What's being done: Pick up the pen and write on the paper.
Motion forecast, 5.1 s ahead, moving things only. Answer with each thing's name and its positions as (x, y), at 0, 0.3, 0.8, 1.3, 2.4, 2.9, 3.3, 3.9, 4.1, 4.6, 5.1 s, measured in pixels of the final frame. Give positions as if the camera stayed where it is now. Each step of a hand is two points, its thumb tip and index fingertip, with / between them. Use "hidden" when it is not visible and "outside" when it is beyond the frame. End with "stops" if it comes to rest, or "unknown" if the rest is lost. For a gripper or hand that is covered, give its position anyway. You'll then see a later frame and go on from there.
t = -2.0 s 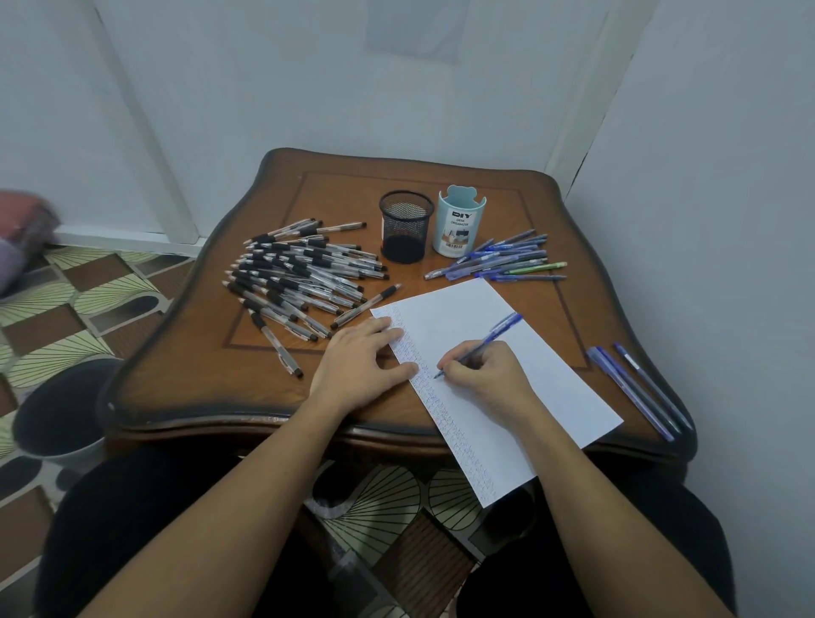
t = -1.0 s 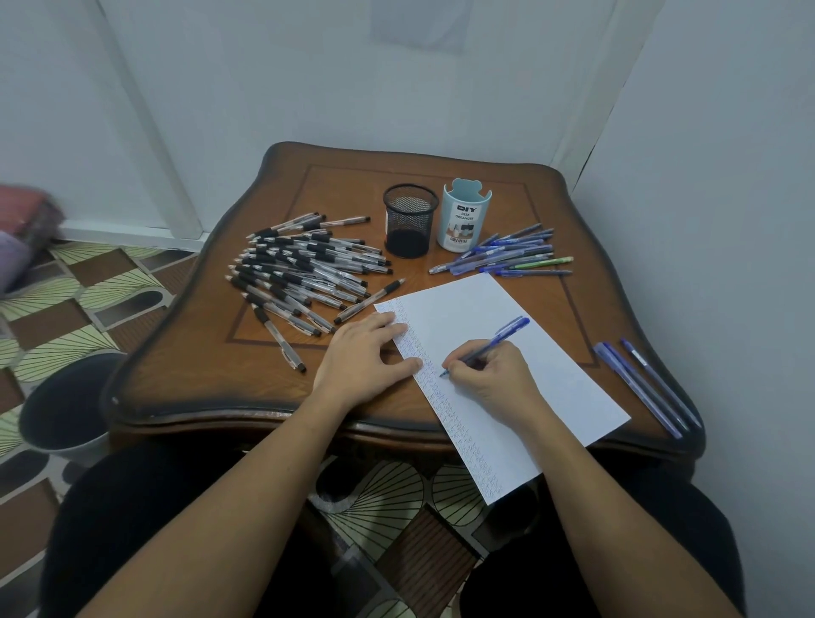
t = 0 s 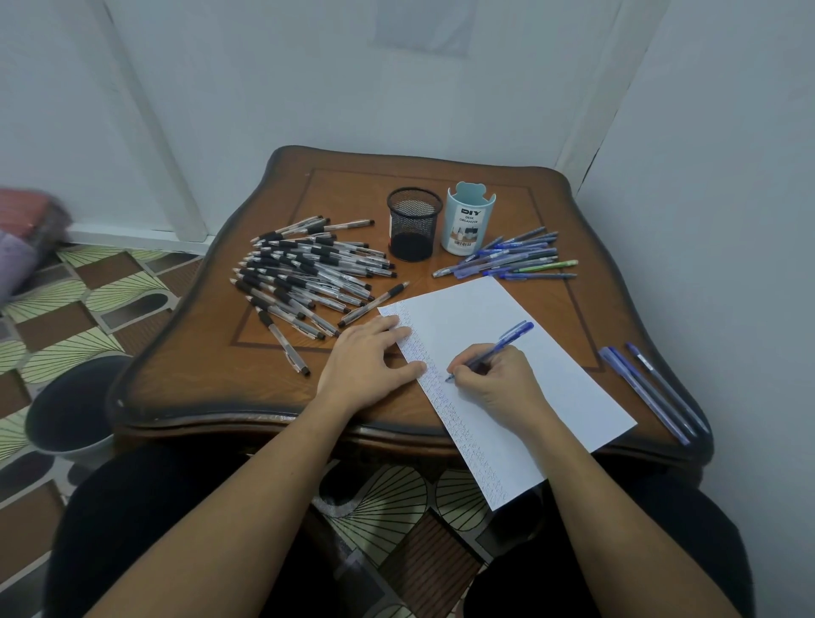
blue ballpoint pen: (493, 349) (494, 347) (510, 327) (494, 326) (653, 366) (662, 389) stops
blue ballpoint pen: (537, 276) (537, 276) (537, 276) (537, 276) (537, 276) (537, 276) (531, 272) (528, 264) (539, 267) (501, 339) (498, 352)
right hand: (454, 368)/(446, 372) (457, 365)/(448, 371) (483, 323)/(467, 330) (479, 328)/(498, 293) (662, 373)/(646, 358) (656, 346)/(643, 332) (541, 289)/(532, 263) (517, 265)/(502, 245) (510, 261)/(504, 251) (463, 342)/(458, 346) (459, 369)/(451, 371)

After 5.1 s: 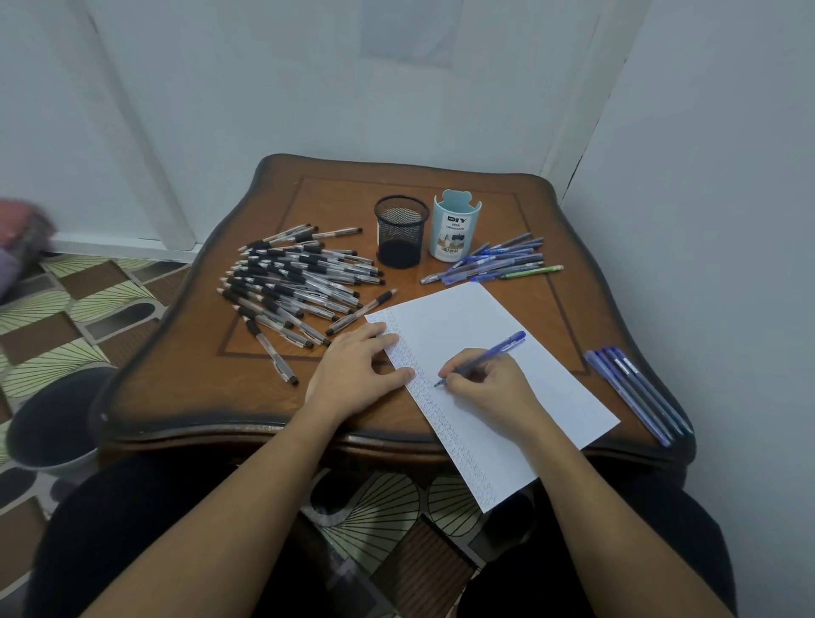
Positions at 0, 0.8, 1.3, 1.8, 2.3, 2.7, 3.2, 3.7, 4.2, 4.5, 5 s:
blue ballpoint pen: (483, 358) (480, 364) (484, 361) (481, 362) (483, 362) (484, 361) (498, 342) (484, 335) (548, 315) (654, 354) (653, 382)
right hand: (446, 375)/(438, 377) (444, 379)/(436, 384) (448, 375)/(440, 381) (447, 378)/(439, 382) (447, 376)/(439, 382) (447, 375)/(439, 380) (469, 342)/(456, 358) (468, 340)/(487, 301) (544, 338)/(544, 323) (665, 368)/(648, 359) (662, 378)/(641, 368)

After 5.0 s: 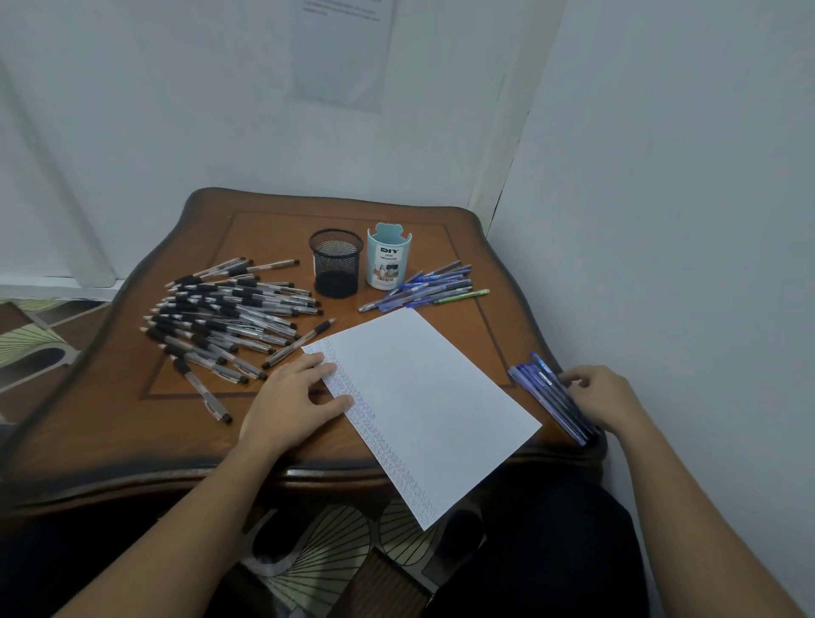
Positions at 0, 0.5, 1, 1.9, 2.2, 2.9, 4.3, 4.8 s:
blue ballpoint pen: (562, 389) (544, 387) stops
green pen: (461, 297) (461, 297) (464, 293) (448, 294) (433, 322) (414, 383) stops
right hand: (574, 385)/(558, 378) (550, 351)/(541, 343) (454, 309)/(446, 288) (448, 300)/(447, 296) (427, 327)/(417, 317) (395, 393)/(385, 392) (392, 401)/(387, 408) (394, 401)/(389, 409)

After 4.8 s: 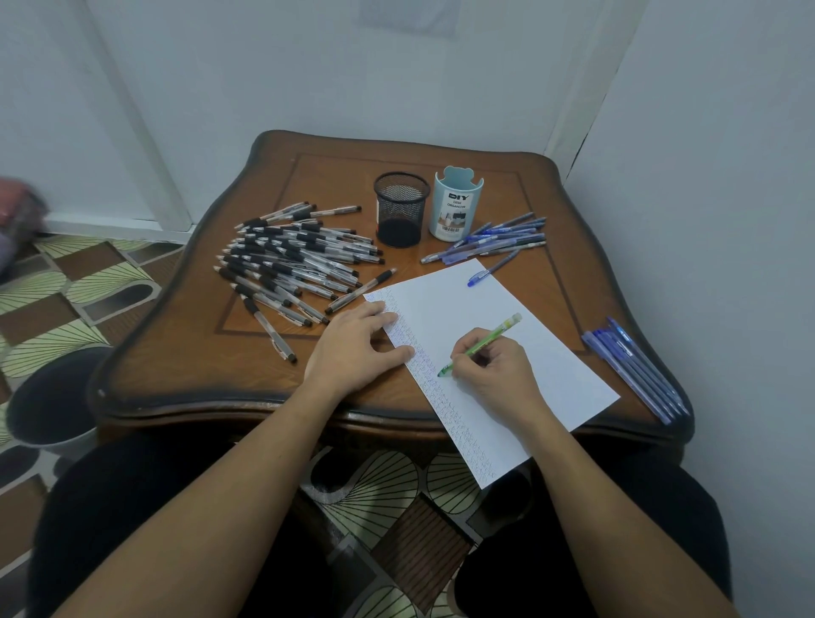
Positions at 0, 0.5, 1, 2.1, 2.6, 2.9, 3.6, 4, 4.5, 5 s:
green pen: (481, 344) (490, 329) (451, 300) (11, 341) hidden hidden hidden hidden hidden hidden
blue ballpoint pen: (494, 268) (494, 268) (494, 268) (494, 268) (494, 268) (494, 268) (485, 283) (477, 257) (511, 302) (498, 333)
left hand: (413, 344)/(395, 307) (413, 345)/(395, 307) (414, 342)/(398, 307) outside (85, 301)/(58, 262) (267, 271)/(251, 232) (413, 337)/(402, 303) (411, 335)/(404, 302) (423, 350)/(405, 304) (421, 348)/(404, 304)
right hand: (457, 357)/(452, 365) (462, 332)/(457, 338) (440, 310)/(442, 290) (11, 312)/(29, 282) (104, 282)/(104, 257) (300, 254)/(299, 232) (479, 283)/(475, 280) (467, 258)/(454, 241) (529, 262)/(475, 287) (452, 340)/(445, 344)

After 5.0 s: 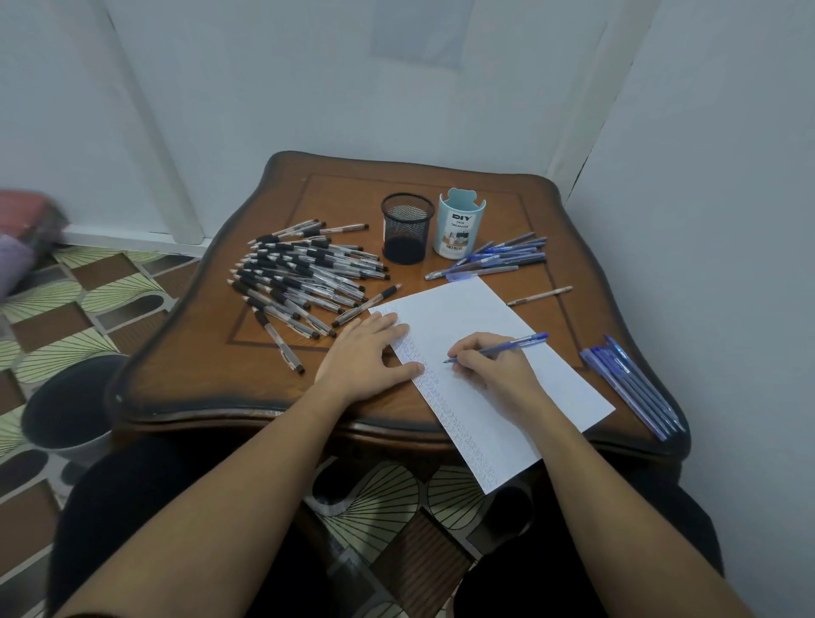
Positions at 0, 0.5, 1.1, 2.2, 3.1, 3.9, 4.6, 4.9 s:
blue ballpoint pen: (498, 348) (487, 355) (485, 358) (485, 359) (486, 356) (486, 331) (563, 312) (648, 338)
right hand: (454, 354)/(446, 358) (448, 370)/(443, 371) (450, 374)/(452, 382) (451, 371)/(457, 384) (453, 369)/(458, 382) (472, 336)/(494, 299) (556, 327)/(550, 325) (658, 359)/(644, 344)

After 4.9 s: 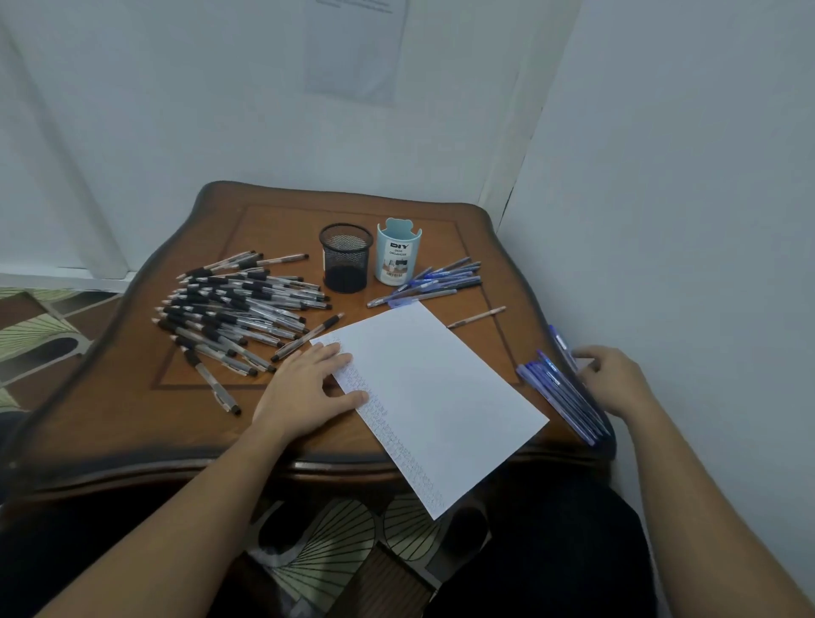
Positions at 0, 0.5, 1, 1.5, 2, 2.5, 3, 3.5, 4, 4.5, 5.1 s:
blue ballpoint pen: (565, 353) (571, 384) stops
slim white pen: (478, 317) (478, 317) (470, 321) (425, 306) (428, 377) (427, 382) (428, 382) (428, 382) (431, 379) (415, 350) (290, 310)
left hand: (370, 391)/(352, 349) (368, 390)/(352, 350) (369, 390)/(352, 349) (370, 390)/(351, 349) (368, 389)/(351, 348) (367, 388)/(350, 348) (367, 388)/(350, 348) (368, 388)/(350, 347) (368, 389)/(351, 348) (368, 388)/(352, 348) (243, 352)/(231, 310)
right hand: (582, 370)/(569, 356) (583, 360)/(575, 355) (466, 321)/(460, 319) (434, 319)/(424, 309) (405, 391)/(397, 396) (403, 406)/(395, 409) (402, 404)/(397, 407) (404, 407)/(397, 409) (408, 394)/(401, 402) (402, 364)/(396, 357) (289, 331)/(285, 279)

